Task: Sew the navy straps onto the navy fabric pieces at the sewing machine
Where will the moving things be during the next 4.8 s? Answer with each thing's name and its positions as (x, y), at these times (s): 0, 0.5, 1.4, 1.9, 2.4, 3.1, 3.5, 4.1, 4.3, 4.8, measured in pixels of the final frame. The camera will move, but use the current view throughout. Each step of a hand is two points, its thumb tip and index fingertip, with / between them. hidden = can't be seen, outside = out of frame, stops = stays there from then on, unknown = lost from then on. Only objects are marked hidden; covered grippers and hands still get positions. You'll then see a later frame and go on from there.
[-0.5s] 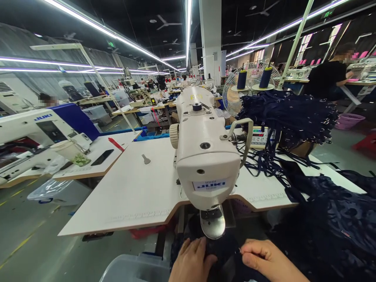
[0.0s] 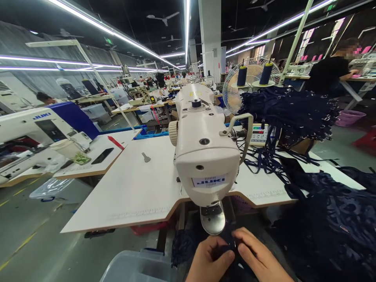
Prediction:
navy fabric piece: (226, 262) (222, 259) (225, 263) (222, 257) (216, 236) (213, 224) (209, 223) stops
navy strap with metal slider: (234, 244) (237, 232) (260, 248) (243, 225) (226, 209) (222, 208) hidden hidden hidden hidden
left hand: (234, 253)/(228, 254) (230, 250)/(231, 252) (231, 258)/(234, 250) (232, 256)/(228, 249) (213, 238)/(221, 223) (217, 230)/(220, 221) (219, 228)/(216, 213) stops
right hand: (236, 246)/(230, 247) (231, 244)/(227, 240) (240, 259)/(242, 263) (229, 235)/(228, 238) (217, 212)/(216, 198) (219, 197)/(218, 199) (217, 195)/(212, 192) (216, 193)/(210, 191) stops

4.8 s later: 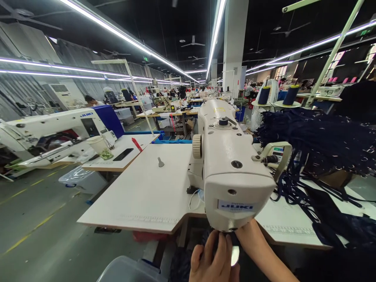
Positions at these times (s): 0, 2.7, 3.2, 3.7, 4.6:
navy patterned fabric piece: hidden (305, 278) (263, 270) (228, 264) (230, 258)
right hand: (229, 215)/(221, 211) outside unknown

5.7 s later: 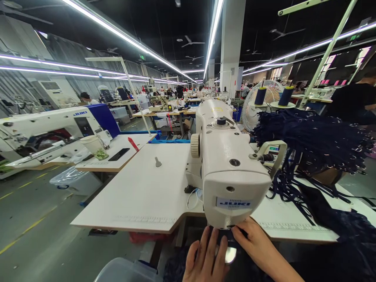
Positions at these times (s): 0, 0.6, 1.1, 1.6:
navy patterned fabric piece: (230, 255) (230, 253) (241, 254) (206, 258)
left hand: (225, 258)/(226, 238) (227, 261)/(221, 237) (230, 261)/(226, 238) (175, 245)/(182, 232)
right hand: (232, 225)/(229, 237) (236, 229)/(230, 220) (257, 246)/(254, 249) (232, 241)/(230, 248)

